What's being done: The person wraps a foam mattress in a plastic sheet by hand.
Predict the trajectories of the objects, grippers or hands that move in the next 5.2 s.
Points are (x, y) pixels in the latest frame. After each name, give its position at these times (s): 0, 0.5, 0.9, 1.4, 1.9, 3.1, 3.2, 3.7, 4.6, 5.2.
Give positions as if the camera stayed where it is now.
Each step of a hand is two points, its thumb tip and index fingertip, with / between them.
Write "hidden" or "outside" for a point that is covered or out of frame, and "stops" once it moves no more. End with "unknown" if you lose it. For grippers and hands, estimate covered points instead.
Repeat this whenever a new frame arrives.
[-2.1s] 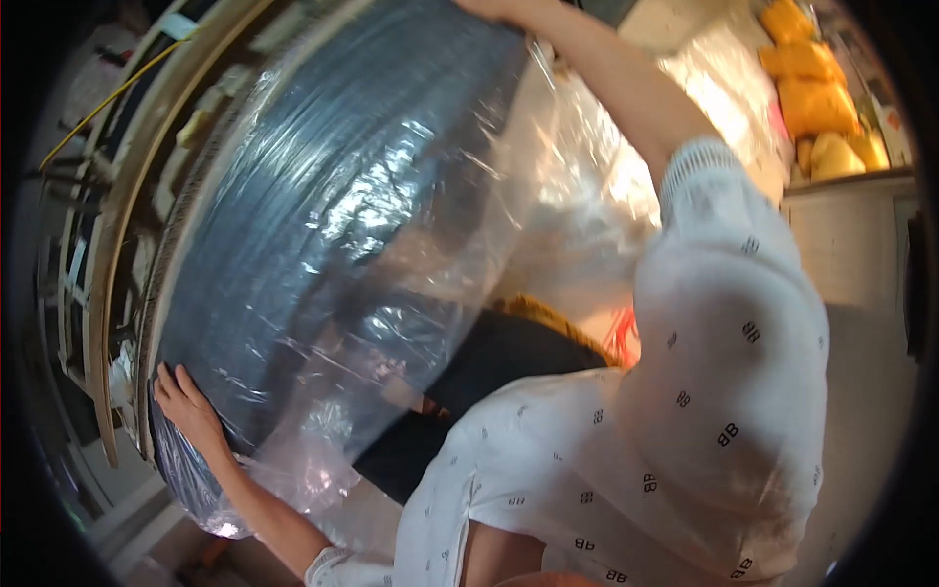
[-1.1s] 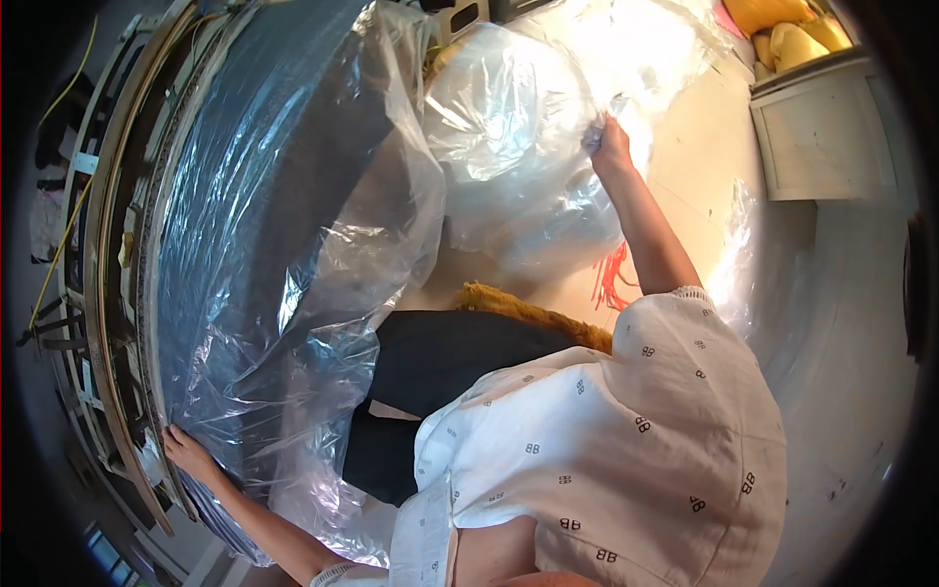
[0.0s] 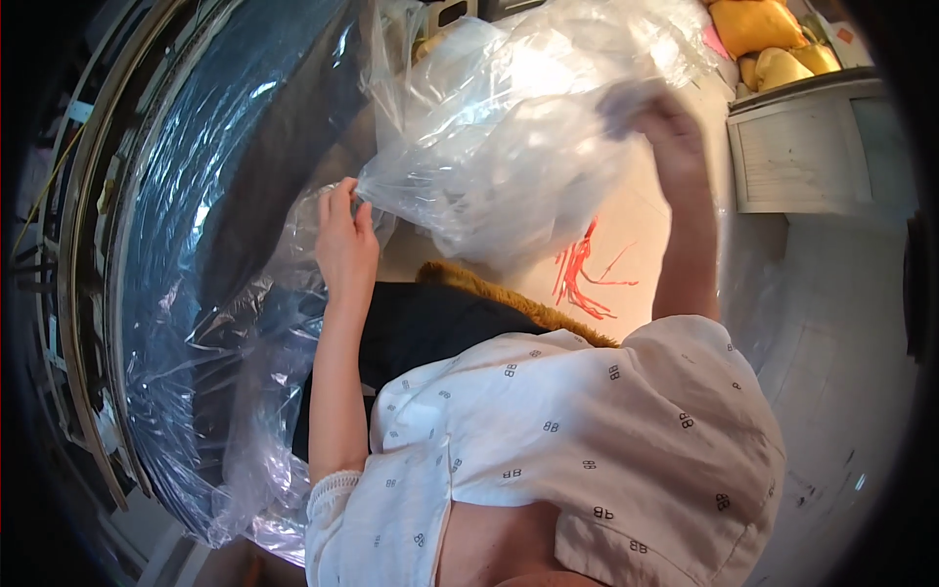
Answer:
large clear plastic sheet: (491, 169) (469, 259) (249, 458) (278, 451) (227, 525) (228, 512) (226, 513) (231, 526) (238, 512) (220, 399)
left hand: (367, 208)/(354, 192) (385, 429)/(336, 389) (177, 573)/(175, 558) (252, 547)/(261, 543) (167, 466)/(162, 468) (148, 454)/(150, 455) (142, 473)/(142, 470) (194, 536)/(196, 538) (180, 521)/(182, 517) (185, 525)/(186, 529)
right hand: (638, 111)/(622, 105) (365, 263)/(342, 262) (487, 240)/(487, 239) (184, 445)/(175, 439) (206, 437)/(176, 437) (197, 433)/(166, 433) (180, 432)/(142, 431) (179, 399)/(189, 397) (244, 381)/(254, 374) outside

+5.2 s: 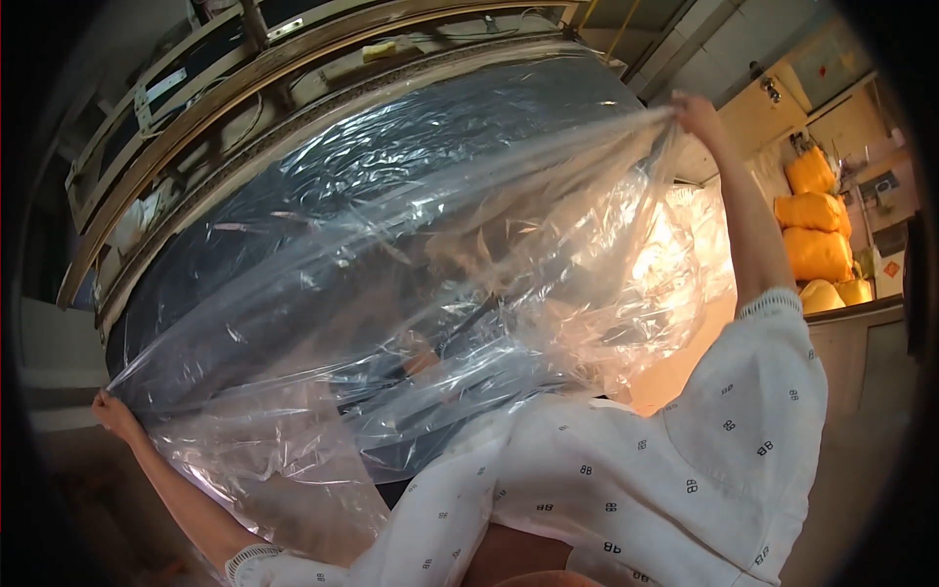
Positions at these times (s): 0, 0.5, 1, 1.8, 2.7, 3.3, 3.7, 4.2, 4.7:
large clear plastic sheet: (433, 301) (445, 267) (445, 305) (321, 330) (312, 304) (331, 252) (323, 251) (299, 266) (278, 308)
left hand: (101, 384)/(98, 388) (106, 487)/(108, 491) (114, 539)/(117, 535) (72, 419)/(71, 415) (105, 350)/(106, 344) (108, 280)/(105, 284) (93, 318)/(95, 316) (88, 323)/(96, 316) (103, 410)/(103, 409)
right hand: (678, 108)/(675, 106) (588, 120)/(584, 95) (517, 136)/(501, 115) outside (575, 39)/(575, 39) (574, 30)/(581, 32) (584, 28)/(600, 33) (584, 27)/(583, 31) (592, 76)/(599, 59)

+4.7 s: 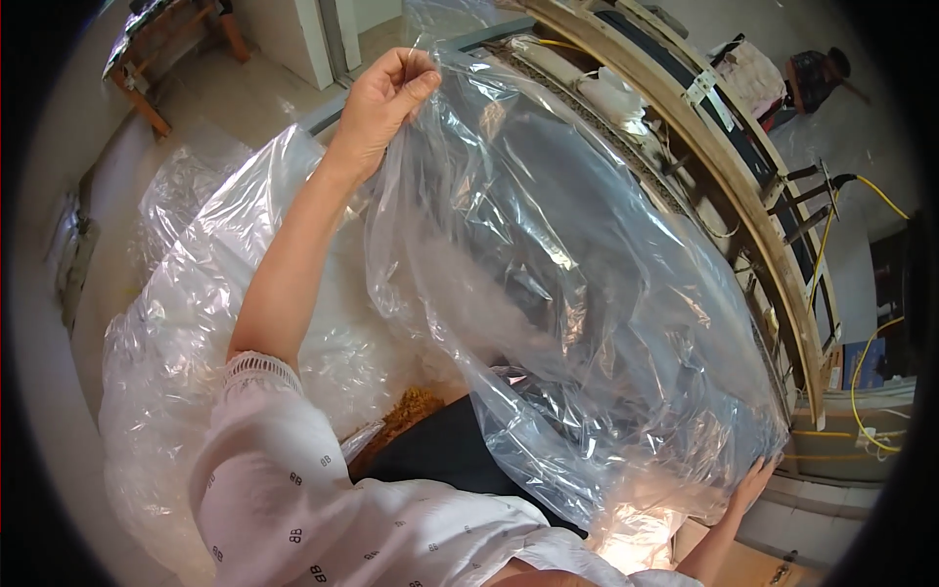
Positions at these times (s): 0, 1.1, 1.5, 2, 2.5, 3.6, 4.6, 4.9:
large clear plastic sheet: (572, 301) (649, 426) (665, 444) (647, 457) (640, 383) (646, 375) (588, 347) (554, 337)
left hand: (440, 76)/(435, 73) (639, 251)/(648, 225) (510, 154)/(509, 139) (413, 262)/(405, 258) (567, 100)/(557, 95) (575, 101)/(557, 97) (419, 264)/(390, 232) (358, 266)/(361, 258)
right hand: (762, 459)/(774, 457) (744, 430)/(762, 423) (742, 452)/(758, 441) (770, 418)/(771, 414) (781, 410)/(780, 410) (778, 409)/(771, 417) (732, 407)/(749, 383) (719, 377)/(732, 346)

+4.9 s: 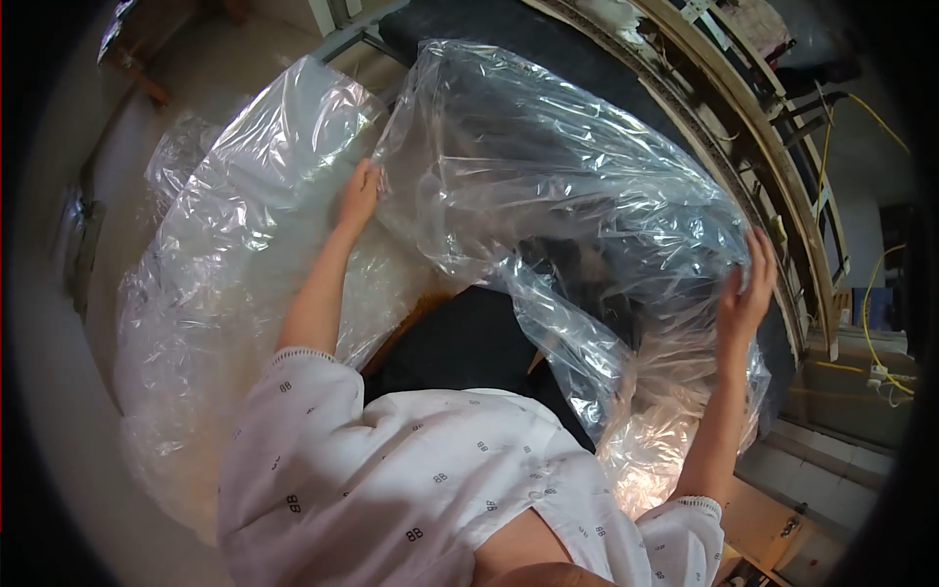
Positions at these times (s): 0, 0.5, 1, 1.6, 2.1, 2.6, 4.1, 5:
large clear plastic sheet: (572, 220) (559, 214) (688, 312) (709, 358) (713, 363) (702, 353) (728, 368) (598, 341)
left hand: (379, 171)/(381, 166) (267, 207)/(310, 176) (578, 439)/(620, 436) (709, 255)/(735, 248) (762, 259)/(753, 242) (815, 215)/(804, 217) (757, 325)/(774, 329) outside
right hand: (737, 268)/(747, 234) (723, 245)/(717, 216) (750, 350)/(728, 306) (695, 381)/(715, 331) (743, 428)/(721, 358) (775, 375)/(751, 331) (745, 376)/(767, 353) (601, 539)/(609, 535)

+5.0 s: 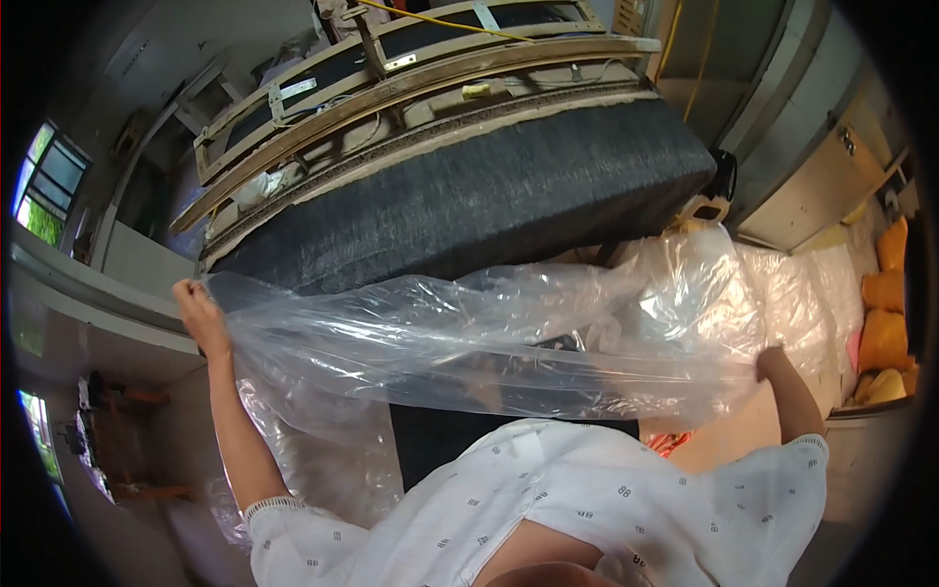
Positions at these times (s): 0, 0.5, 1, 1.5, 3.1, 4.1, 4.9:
large clear plastic sheet: (477, 345) (527, 213) (537, 277) (437, 313) (446, 304) (511, 269) (501, 271)
left hand: (191, 288)/(188, 287) (216, 305)/(209, 301) (177, 332)/(170, 336) (209, 276)/(214, 275) (196, 289)/(195, 289) (194, 317)/(190, 319) (161, 361)/(157, 360)
right hand: (758, 378)/(759, 365) (759, 64)/(762, 46) (662, 124)/(661, 110) (565, 98)/(559, 98) (689, 225)/(669, 224) (651, 149)/(663, 139) (604, 120)/(607, 119)

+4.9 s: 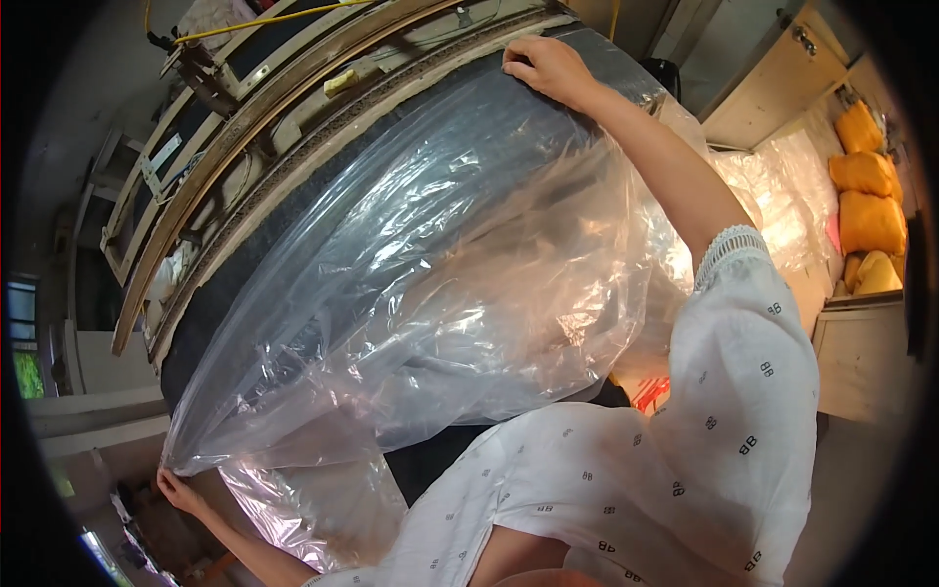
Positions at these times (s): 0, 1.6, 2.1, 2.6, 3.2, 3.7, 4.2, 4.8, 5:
large clear plastic sheet: (433, 279) (375, 276) (387, 265) (404, 270) (402, 379) (358, 460) (350, 458) (367, 452) (353, 457)
left hand: (162, 470)/(159, 469) (156, 332)/(155, 338) (145, 361)/(152, 356) (136, 410)/(139, 405) (408, 247)/(391, 234) (228, 521)/(232, 520) (243, 503)/(244, 504) (280, 534)/(282, 538) (263, 549)/(267, 551)
right hand: (510, 66)/(514, 63) (543, 10)/(562, 10) outside/(561, 6) (524, 54)/(539, 58) (481, 201)/(491, 191) (513, 224)/(485, 228) (559, 201)/(556, 208) (644, 166)/(635, 164) (655, 204)/(647, 204)

